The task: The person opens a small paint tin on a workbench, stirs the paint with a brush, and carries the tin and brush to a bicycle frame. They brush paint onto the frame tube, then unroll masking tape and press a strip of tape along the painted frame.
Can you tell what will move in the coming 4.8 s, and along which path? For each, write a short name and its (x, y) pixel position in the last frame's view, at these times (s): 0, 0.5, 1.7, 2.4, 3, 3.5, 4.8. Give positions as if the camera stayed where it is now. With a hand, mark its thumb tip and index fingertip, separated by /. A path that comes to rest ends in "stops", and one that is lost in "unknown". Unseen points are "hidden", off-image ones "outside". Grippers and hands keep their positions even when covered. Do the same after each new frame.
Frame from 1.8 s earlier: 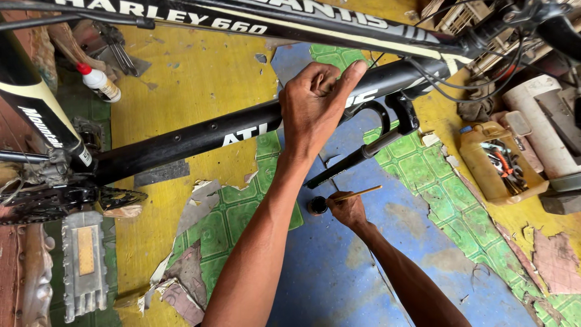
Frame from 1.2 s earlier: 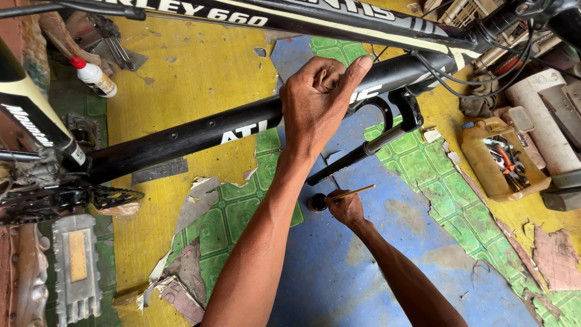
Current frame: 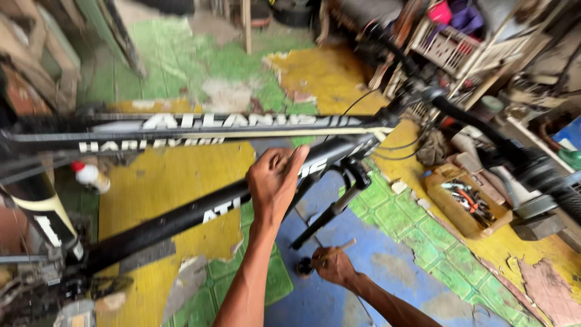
long wooden-handled paintbrush: (334, 252) (431, 269) (430, 208) (455, 223) (327, 306) (310, 323) (336, 298)
small brown rag: (276, 163) (278, 160) (278, 159) (277, 161) (278, 164) (279, 166) (291, 169)
left hand: (304, 149)/(292, 163) (300, 145)/(295, 159) (301, 146)/(296, 160) (302, 146)/(290, 163) (302, 150)/(294, 165) (304, 153)/(295, 166) (318, 156)/(307, 163)
right hand: (304, 255)/(306, 255) (370, 233)/(363, 228) (373, 166)/(376, 156) (392, 178)/(391, 176) (315, 305)/(306, 292) (299, 303)/(287, 293) (319, 284)/(325, 281)

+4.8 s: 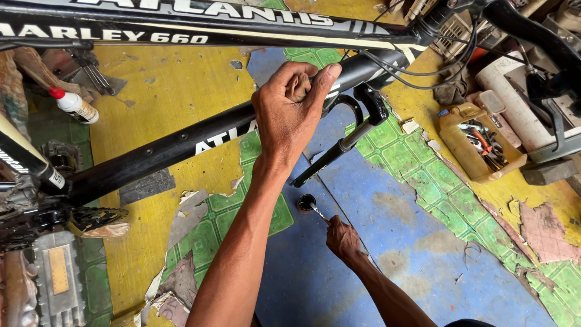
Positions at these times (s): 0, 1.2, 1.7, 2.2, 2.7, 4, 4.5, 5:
small brown rag: (299, 86) (390, 150) (461, 136) hidden hidden outside outside outside
left hand: (334, 69)/(318, 80) (424, 137)/(407, 129) (432, 50)/(438, 72) unknown
right hand: (321, 217)/(327, 215) (352, 150)/(364, 141) (477, 101)/(458, 71) unknown

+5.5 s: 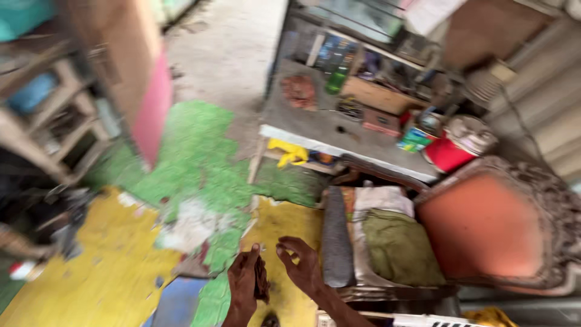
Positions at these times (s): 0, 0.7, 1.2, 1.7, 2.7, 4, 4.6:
small brown rag: (261, 278) (320, 172) (330, 139) (356, 121) (372, 117) (200, 185) outside
black-handled scissors: hidden hidden hidden hidden (373, 110) (184, 168) outside
roll of masking tape: hidden (431, 122) (431, 122) (431, 122) (435, 120) (174, 144) outside
left hand: (255, 247)/(257, 263) (326, 151)/(323, 162) (340, 124)/(336, 132) (364, 111)/(360, 119) (377, 109)/(376, 114) (185, 156)/(177, 158) outside
right hand: (280, 250)/(279, 245) (357, 164)/(356, 161) (419, 130)/(424, 127) (423, 129)/(428, 125) (439, 115)/(433, 118) (190, 145)/(191, 148) outside

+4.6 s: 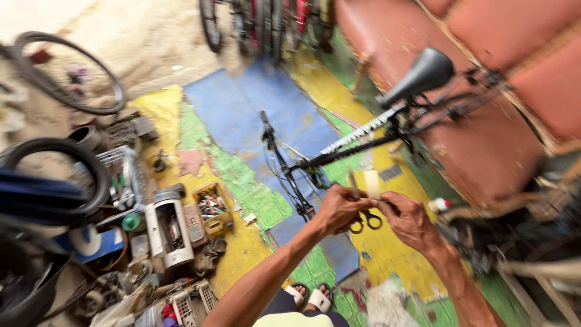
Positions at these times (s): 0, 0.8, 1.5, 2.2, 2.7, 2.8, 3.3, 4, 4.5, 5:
small brown rag: (343, 225) (209, 169) (174, 98) (225, 22) (256, 15) (265, 17) (300, 33) (328, 59) (321, 94) (337, 124)
black-handled scissors: (360, 207) (210, 147) (175, 76) (234, 8) (269, 7) (278, 10) (311, 31) (336, 62) (320, 99) (331, 122)
roll of masking tape: (371, 184) (218, 135) (182, 74) (246, 15) (279, 24) (287, 27) (318, 52) (327, 80) (324, 110) (321, 132)
left hand: (372, 200)/(372, 202) (221, 141)/(222, 146) (184, 76)/(188, 82) (243, 13)/(243, 22) (275, 20)/(272, 25) (284, 24)/(280, 29) (314, 49)/(311, 51) (322, 74)/(321, 74) (312, 107)/(313, 106) (321, 125)/(321, 126)
right hand: (379, 204)/(379, 200) (264, 132)/(265, 130) (242, 66)/(243, 66) (213, 53)/(215, 58) (241, 60)/(242, 64) (249, 58)/(249, 63) (282, 55)/(285, 61) (323, 66)/(323, 77) (301, 108)/(301, 121) (325, 132)/(325, 136)

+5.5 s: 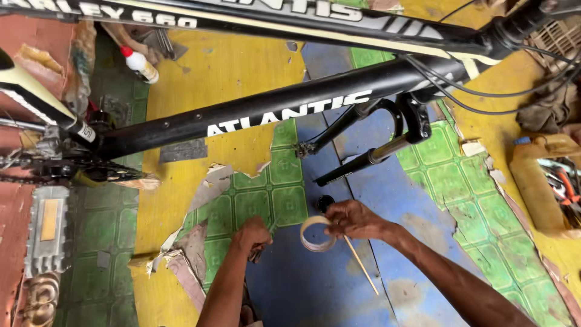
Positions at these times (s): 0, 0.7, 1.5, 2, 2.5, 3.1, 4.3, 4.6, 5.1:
small brown rag: (257, 249) (286, 209) (293, 191) (292, 186) (289, 184) (285, 168) (279, 166) stops
black-handled scissors: (255, 257) (261, 242) stops
roll of masking tape: (318, 233) (324, 183) (304, 167) (301, 164) (302, 164) (304, 167) (300, 163) (297, 161) (302, 166)
left hand: (281, 243)/(270, 244) (323, 179)/(322, 169) (304, 155)/(308, 156) (298, 152)/(297, 155) (295, 152)/(295, 151) (295, 159)/(294, 163) (291, 155)/(290, 155) stops
right hand: (314, 230)/(317, 225) (315, 166)/(326, 172) (317, 180)/(317, 159) (317, 177)/(316, 163) (322, 174)/(329, 161) (331, 176)/(336, 158) (319, 179)/(332, 161) (321, 179)/(336, 161) (328, 174)/(336, 161)

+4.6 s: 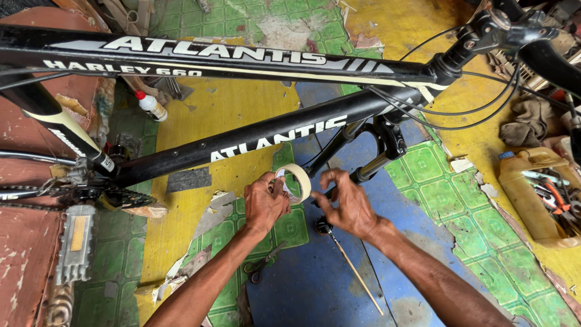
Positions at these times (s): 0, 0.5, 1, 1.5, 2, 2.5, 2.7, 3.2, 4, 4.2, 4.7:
small brown rag: (273, 187) (277, 189) (281, 192) (271, 186) (276, 188) (278, 188) (279, 189) (284, 189) (284, 189) (285, 190) (294, 198)
roll of masking tape: (293, 183) (297, 186) (301, 188) (290, 180) (297, 184) (300, 184) (301, 186) (305, 188) (306, 185) (307, 185) (321, 187)
left hand: (284, 177)/(284, 176) (287, 179)/(286, 179) (291, 183)/(292, 186) (282, 178)/(282, 179) (287, 181)/(287, 183) (290, 180)/(288, 182) (290, 181)/(289, 182) (294, 182)/(293, 186) (296, 183)/(297, 191) (296, 184)/(296, 190) (319, 194)/(308, 173)
right hand: (315, 197)/(327, 180) (321, 192)/(326, 180) (321, 196)/(323, 180) (327, 191)/(331, 180) (318, 194)/(325, 175) (323, 190)/(327, 174) (325, 190)/(327, 173) (325, 197)/(324, 179) (330, 190)/(327, 174) (327, 193)/(326, 184) (341, 179)/(341, 178)

